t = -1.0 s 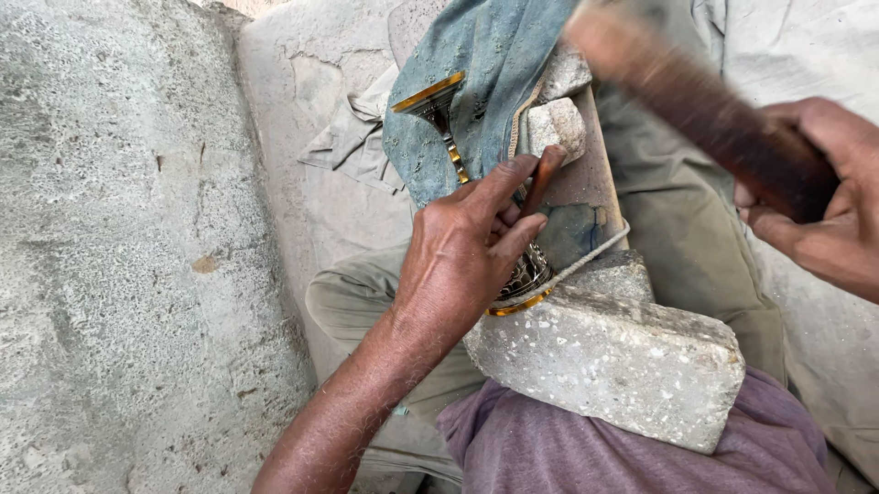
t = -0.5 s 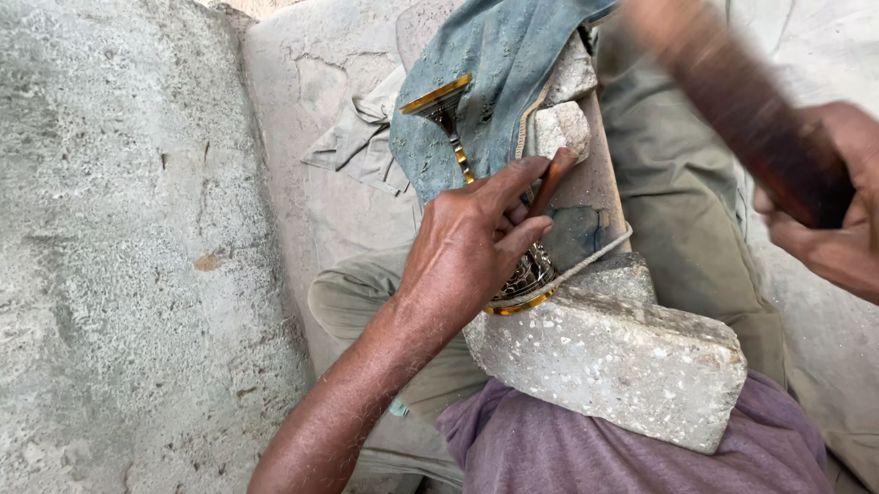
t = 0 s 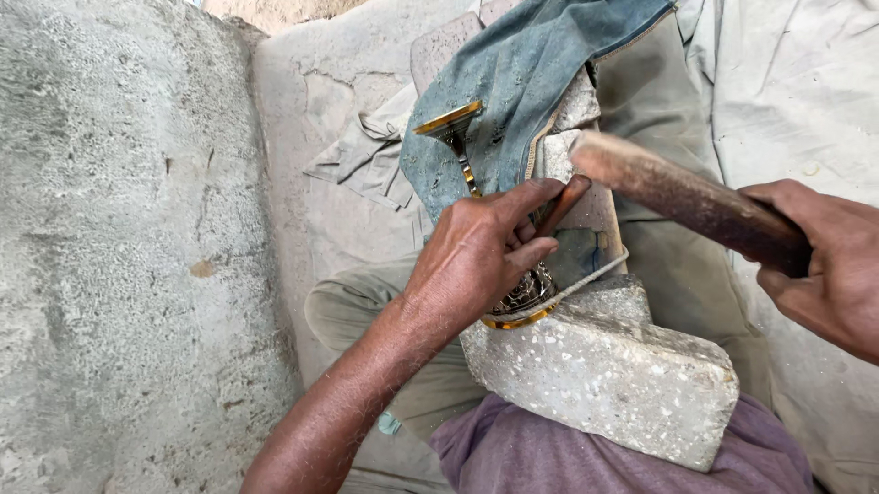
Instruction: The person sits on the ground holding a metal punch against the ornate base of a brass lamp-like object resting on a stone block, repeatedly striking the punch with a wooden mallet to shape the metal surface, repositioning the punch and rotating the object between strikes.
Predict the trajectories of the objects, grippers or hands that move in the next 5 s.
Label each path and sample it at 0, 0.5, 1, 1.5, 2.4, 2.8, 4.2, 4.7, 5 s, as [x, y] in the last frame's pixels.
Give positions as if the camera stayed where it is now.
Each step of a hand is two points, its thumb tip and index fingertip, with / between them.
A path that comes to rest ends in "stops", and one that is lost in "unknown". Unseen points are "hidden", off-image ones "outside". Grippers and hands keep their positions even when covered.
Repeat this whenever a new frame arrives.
wooden mallet stick: [694, 202] [713, 193] [739, 193] [812, 186] [785, 201] [732, 225] [774, 205] [803, 231] outside
copper-coloured metal punch: [562, 207] [566, 206] [571, 210] [577, 216] [585, 219] [587, 221] [576, 204] [523, 184] [482, 266]
left hand: [554, 251]/[558, 187] [556, 250]/[572, 181] [561, 254]/[573, 182] [565, 260]/[587, 185] [565, 266]/[598, 194] [561, 266]/[595, 200] [563, 247]/[581, 188] [530, 234]/[527, 163] [503, 279]/[471, 236]
right hand: [763, 270]/[737, 210] [759, 267]/[745, 208] [742, 263]/[760, 216] [761, 275]/[752, 237] [732, 276]/[758, 248] [734, 296]/[747, 257] [735, 277]/[766, 235] [768, 280]/[791, 236] outside

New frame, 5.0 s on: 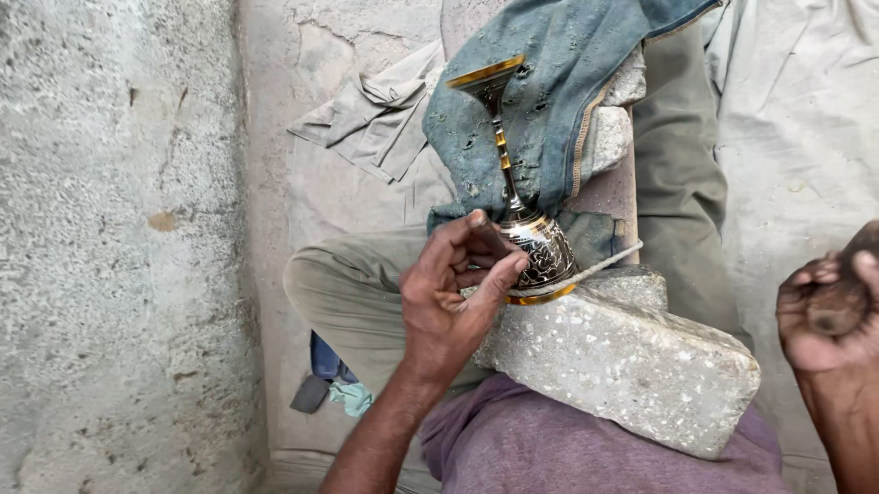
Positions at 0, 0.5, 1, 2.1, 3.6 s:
wooden mallet stick: [852, 281] [878, 161] [852, 176] [801, 253] [622, 169]
copper-coloured metal punch: [496, 243] [521, 233] [564, 234] [622, 262] [498, 241]
left hand: [516, 259]/[488, 210] [541, 246]/[513, 200] [579, 269]/[575, 207] [592, 298]/[632, 241] [530, 241]/[485, 217]
right hand: [851, 254]/[848, 263] [814, 289]/[827, 171] [757, 299]/[784, 238] [781, 287]/[810, 270] [819, 161]/[765, 118]

